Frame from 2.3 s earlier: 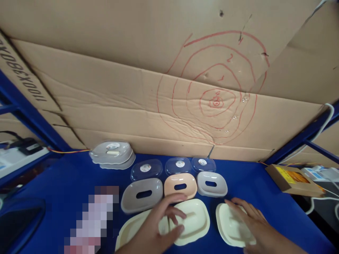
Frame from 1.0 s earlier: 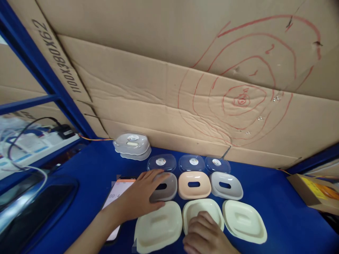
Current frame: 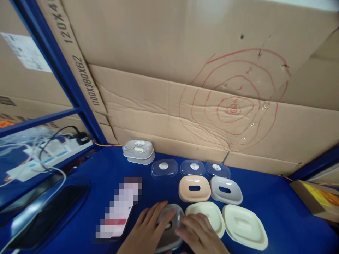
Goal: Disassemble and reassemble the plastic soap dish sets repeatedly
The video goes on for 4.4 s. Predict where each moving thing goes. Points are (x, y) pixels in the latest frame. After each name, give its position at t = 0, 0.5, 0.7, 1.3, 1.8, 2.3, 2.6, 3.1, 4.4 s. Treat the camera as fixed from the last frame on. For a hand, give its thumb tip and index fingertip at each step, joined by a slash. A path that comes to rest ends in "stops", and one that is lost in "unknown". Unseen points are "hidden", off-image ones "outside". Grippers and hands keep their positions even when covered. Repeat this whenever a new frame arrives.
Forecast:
taupe gray slotted soap tray: (169, 226) (164, 224) (164, 224) (165, 226) (165, 230) (170, 242) (194, 216) (201, 199) (204, 214)
clear lid with sticker: (164, 168) (167, 168) (166, 168) (166, 211) (164, 222) (168, 226) (192, 205) (200, 191) (204, 201)
cream soap dish base: (169, 247) (169, 247) (169, 247) (168, 241) (167, 247) outside (200, 223) (203, 201) (200, 200)
left hand: (159, 242)/(175, 213) (166, 184)/(172, 162) (168, 179)/(171, 161) (163, 230)/(171, 196) outside/(169, 210) outside/(168, 214) (186, 241)/(189, 203) (196, 214)/(192, 187) (192, 213)/(191, 181)
right hand: (180, 246)/(177, 234) (179, 236)/(175, 232) (179, 240)/(175, 234) (180, 244)/(176, 229) (186, 240)/(177, 222) (185, 247)/(183, 217) (203, 223)/(210, 192) (210, 206)/(218, 186) (213, 211)/(213, 198)

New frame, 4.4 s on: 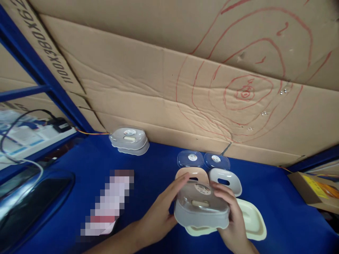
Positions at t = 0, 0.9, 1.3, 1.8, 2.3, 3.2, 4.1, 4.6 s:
taupe gray slotted soap tray: (202, 211) (189, 212) (191, 212) (191, 212) (182, 186) (157, 161) stops
clear lid with sticker: (202, 197) (196, 203) (197, 203) (196, 204) (183, 181) (157, 157) stops
cream soap dish base: (201, 205) (192, 210) (193, 209) (192, 208) (181, 184) hidden hidden hidden
left hand: (188, 210)/(189, 176) (187, 235)/(183, 183) (188, 234)/(182, 179) (187, 237)/(186, 180) (178, 198)/(177, 166) (181, 201)/(183, 182) (183, 208)/(185, 184) (156, 167)/(154, 151)
right hand: (212, 207)/(213, 194) (217, 230)/(204, 198) (217, 226)/(205, 196) (195, 238)/(204, 199) (198, 215)/(201, 192) (206, 205)/(195, 193) (203, 198)/(198, 194) (202, 200)/(197, 195)

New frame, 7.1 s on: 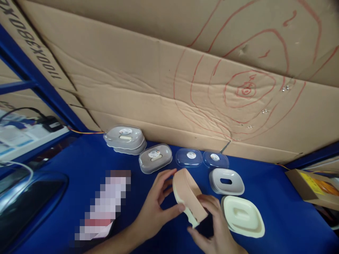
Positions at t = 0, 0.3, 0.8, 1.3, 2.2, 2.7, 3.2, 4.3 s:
peach slotted soap tray: (190, 195) (194, 198) (181, 200) (173, 192) (177, 200) (187, 179) (188, 163) (188, 163)
light gray slotted soap tray: (227, 182) (227, 182) (227, 182) (227, 182) (227, 182) (227, 182) (227, 182) (211, 186)
clear lid with sticker: (189, 157) (189, 157) (189, 157) (189, 171) (180, 196) (188, 176) (188, 160) (188, 160)
cream soap dish base: (187, 209) (190, 206) (180, 200) (172, 190) (176, 196) (186, 176) hidden hidden
cream soap dish base: (243, 215) (243, 215) (243, 215) (243, 215) (243, 215) (243, 215) (232, 216) (183, 197)
left hand: (184, 204)/(177, 172) (182, 196)/(180, 174) (166, 180)/(181, 174) (161, 173)/(171, 174) (166, 175)/(186, 180) (166, 177)/(176, 174) (175, 192)/(182, 194) (171, 183)/(183, 183)
right hand: (193, 224)/(198, 203) (200, 222)/(203, 203) (187, 245)/(180, 222) (192, 182)/(189, 171) (182, 221)/(185, 192) (190, 194)/(189, 173) (218, 198)/(215, 183) (202, 199)/(201, 182)

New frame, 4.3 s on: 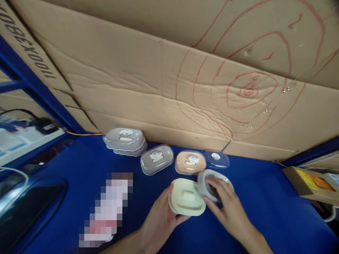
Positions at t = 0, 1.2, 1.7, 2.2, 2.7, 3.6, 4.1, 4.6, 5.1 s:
light gray slotted soap tray: (215, 186) (191, 201) (191, 202) (190, 201) (188, 198) (223, 169) (222, 169) (224, 171) (224, 171)
clear lid with sticker: (217, 159) (217, 159) (220, 181) (194, 197) (192, 196) (223, 166) stops
cream soap dish base: (187, 197) (190, 200) (190, 199) (191, 199) (189, 194) (223, 170) (222, 170) hidden hidden
left hand: (175, 184)/(187, 183) (178, 186)/(188, 188) (178, 186)/(187, 187) (177, 184)/(191, 184) (177, 184)/(190, 182) (182, 190)/(188, 188) (185, 203)/(191, 195) (190, 209)/(183, 214) (174, 187)/(167, 170)
right hand: (205, 198)/(204, 181) (218, 177)/(220, 161) (218, 190)/(220, 167) (196, 216)/(199, 181) (191, 214)/(196, 184) (221, 177)/(226, 160) (219, 179)/(223, 163) (201, 193)/(208, 205) (199, 194)/(206, 205)

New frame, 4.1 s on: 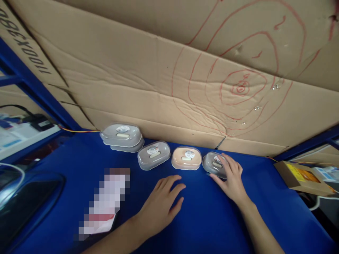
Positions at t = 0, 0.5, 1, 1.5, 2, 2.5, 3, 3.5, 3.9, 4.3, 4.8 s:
taupe gray slotted soap tray: (154, 157) (154, 157) (154, 157) (154, 157) (154, 157) (159, 162) (179, 206) (176, 211) (179, 203) (180, 201) (172, 183)
clear lid with sticker: (154, 152) (154, 152) (154, 152) (154, 152) (154, 152) (159, 159) (179, 202) (170, 178) (158, 152) stops
cream soap dish base: hidden hidden hidden hidden hidden hidden hidden (178, 212) (181, 203) (179, 218) (178, 212)
left hand: (180, 196)/(186, 188) (186, 201)/(179, 206) (170, 181)/(164, 165) (164, 178)/(158, 160) (161, 171)/(160, 153) (161, 169)/(157, 156) (175, 234)/(181, 194) (171, 189)/(171, 168) (182, 216)/(187, 183) (180, 218)/(186, 188) (170, 201)/(176, 181)
right hand: (213, 173)/(217, 158) (196, 186)/(202, 197) (194, 188)/(201, 198) (194, 188)/(201, 198) (193, 189)/(201, 198) (192, 190)/(199, 198) (188, 234)/(188, 177) (192, 237)/(184, 189) (192, 221)/(186, 186) (189, 229)/(185, 185) (195, 233)/(189, 183)

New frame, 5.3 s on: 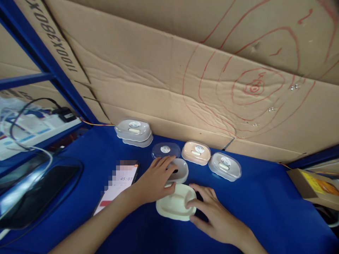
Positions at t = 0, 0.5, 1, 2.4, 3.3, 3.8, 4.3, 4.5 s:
taupe gray slotted soap tray: (174, 171) (172, 164) (173, 169) (167, 171) stops
peach slotted soap tray: (197, 153) (197, 153) (197, 153) (203, 157) (213, 169) (190, 205) (194, 198) (196, 191)
clear lid with sticker: (197, 150) (197, 150) (197, 150) (204, 154) (216, 166) (204, 162) (195, 158) (196, 155)
cream soap dish base: (176, 202) (171, 201) (163, 204) stops
cream soap dish base: hidden hidden hidden hidden hidden (196, 187) (185, 200) (181, 199)
left hand: (172, 182)/(177, 172) (180, 180)/(180, 166) (175, 186)/(177, 164) (184, 183)/(177, 165) (191, 188)/(191, 164) (198, 206)/(189, 167) (196, 213)/(189, 172) (196, 207)/(186, 170)
right hand: (194, 219)/(187, 210) (194, 202)/(184, 192) (199, 180)/(202, 162) (202, 178)/(203, 163) (209, 177)/(216, 163) unknown

